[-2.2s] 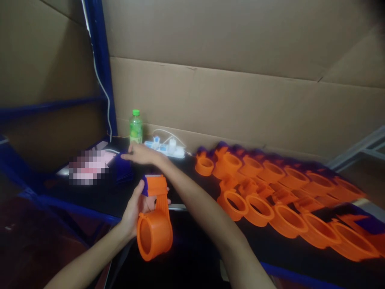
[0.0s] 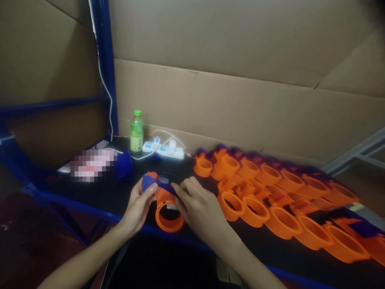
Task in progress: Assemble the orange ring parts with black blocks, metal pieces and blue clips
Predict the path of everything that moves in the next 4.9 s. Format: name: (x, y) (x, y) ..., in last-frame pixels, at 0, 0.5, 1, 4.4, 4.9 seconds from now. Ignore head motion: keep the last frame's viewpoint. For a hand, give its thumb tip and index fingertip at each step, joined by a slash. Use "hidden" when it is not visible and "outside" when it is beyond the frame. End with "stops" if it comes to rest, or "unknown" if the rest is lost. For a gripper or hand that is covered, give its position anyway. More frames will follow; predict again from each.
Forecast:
orange ring part: (168, 210) (169, 216) (169, 221) hidden hidden
orange ring part: (345, 242) (345, 242) (345, 242) hidden (279, 208)
large blue clip cover: (165, 183) (172, 201) (174, 205) hidden hidden
left hand: (156, 183)/(156, 177) (161, 203)/(157, 177) (164, 212)/(161, 181) (165, 191)/(172, 194) (170, 199)/(175, 192)
right hand: (177, 193)/(172, 185) (170, 189)/(168, 188) (173, 191)/(173, 192) unknown

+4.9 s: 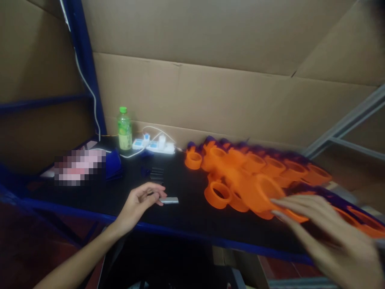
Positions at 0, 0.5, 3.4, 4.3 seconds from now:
orange ring part: (259, 191) (144, 207) (145, 216) (144, 216)
left hand: (158, 193)/(165, 186) (137, 178)/(155, 179) (149, 179)/(158, 186) (150, 180)/(161, 186)
right hand: (277, 215)/(274, 206) (184, 207)/(175, 203) unknown

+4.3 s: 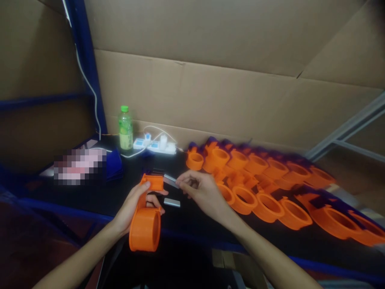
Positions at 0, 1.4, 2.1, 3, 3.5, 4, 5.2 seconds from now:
orange ring part: (146, 221) (145, 233) (146, 219) (152, 215) (147, 218) (141, 215) (144, 215)
metal blade strip: (171, 181) (157, 184) (150, 173) (144, 173) (142, 175) hidden (139, 171)
small black block: hidden hidden hidden (147, 177) (145, 178) (137, 175) (141, 175)
left hand: (152, 181)/(162, 187) (158, 188)/(159, 200) (148, 179)/(153, 195) (151, 180)/(150, 175) (145, 177)/(151, 176) (134, 171)/(151, 178) (139, 174)/(142, 173)
right hand: (178, 182)/(177, 183) (162, 183)/(169, 185) (164, 169)/(163, 169) (156, 178)/(152, 172) (156, 177)/(148, 170) (147, 170)/(144, 171) (163, 168)/(160, 167)

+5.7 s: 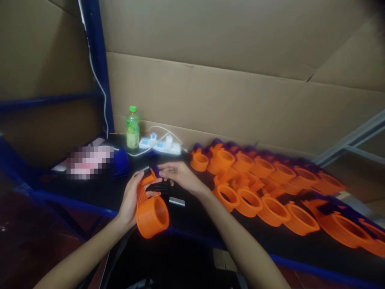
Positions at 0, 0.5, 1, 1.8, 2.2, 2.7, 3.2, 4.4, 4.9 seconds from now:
orange ring part: (152, 211) (147, 211) (147, 215) (160, 215) (154, 221) (155, 224) (144, 228) (167, 198) (168, 206)
large blue clip cover: hidden hidden hidden hidden hidden hidden hidden (153, 174) (161, 185)
metal blade strip: (145, 169) hidden hidden hidden hidden hidden (158, 179) hidden hidden
small blue clip: (156, 171) (148, 174) (148, 176) (157, 178) (148, 184) (147, 183) (146, 184) (140, 177) (140, 191)
left hand: (145, 171)/(149, 169) (144, 171)/(152, 174) (146, 173)/(150, 180) (155, 181)/(157, 172) (150, 173)/(160, 171) (149, 172)/(163, 171) (147, 174)/(169, 178) (145, 173)/(143, 162) (155, 189)/(149, 168)
right hand: (159, 172)/(156, 168) (157, 178)/(150, 174) (158, 184)/(149, 179) (156, 187)/(152, 168) (173, 187)/(176, 185) (173, 200)/(175, 194) (144, 157)/(146, 159) (169, 177)/(159, 171) (165, 186)/(159, 176)

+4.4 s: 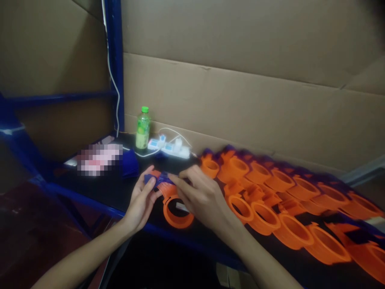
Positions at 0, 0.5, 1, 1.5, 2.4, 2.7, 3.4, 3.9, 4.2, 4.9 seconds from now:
orange ring part: (176, 206) (177, 215) (172, 214) (181, 212) (327, 248) outside (355, 254) stops
orange ring part: (325, 244) (325, 244) (325, 244) (325, 244) (325, 244) (325, 244) (325, 244) (332, 236) (197, 231) (153, 220)
large blue clip cover: (165, 180) (173, 193) (186, 209) (181, 196) (324, 227) (355, 234) (350, 232) (344, 230) (338, 228) (338, 228)
small blue clip: (149, 180) (148, 196) (158, 216) (157, 201) hidden hidden hidden hidden hidden hidden
left hand: (154, 176)/(152, 164) (163, 195)/(158, 172) (175, 222)/(169, 183) (171, 200)/(162, 174) (171, 190)/(170, 185) (172, 190)/(173, 190) (171, 190)/(173, 191) (173, 195)/(181, 192) (172, 195)/(182, 184) (158, 180)/(162, 192)
right hand: (180, 183)/(169, 176) (175, 193)/(169, 182) (180, 195)/(176, 188) (182, 205)/(177, 185) unknown

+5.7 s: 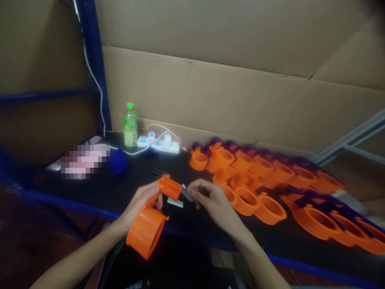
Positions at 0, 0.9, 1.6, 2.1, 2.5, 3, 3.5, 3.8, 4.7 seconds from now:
orange ring part: (148, 225) (152, 223) (153, 228) (156, 232) (154, 225) (153, 222) (158, 215) (167, 210) (152, 223)
metal blade strip: (187, 193) (192, 192) (192, 195) (180, 189) (172, 177) (168, 176) (162, 169) (153, 168) hidden
left hand: (161, 185)/(166, 196) (161, 186)/(166, 174) (164, 190)/(167, 176) (167, 193)/(168, 179) (161, 184)/(165, 174) (159, 181)/(164, 174) (155, 179)/(159, 172) (155, 180)/(153, 172) (150, 175)/(152, 178)
right hand: (188, 186)/(189, 191) (192, 185)/(193, 191) (187, 188)/(190, 194) (175, 185)/(177, 187) (165, 164)/(167, 171) (164, 169)/(165, 168) (176, 159)/(174, 156) (175, 166)/(168, 159) (151, 163)/(145, 157)

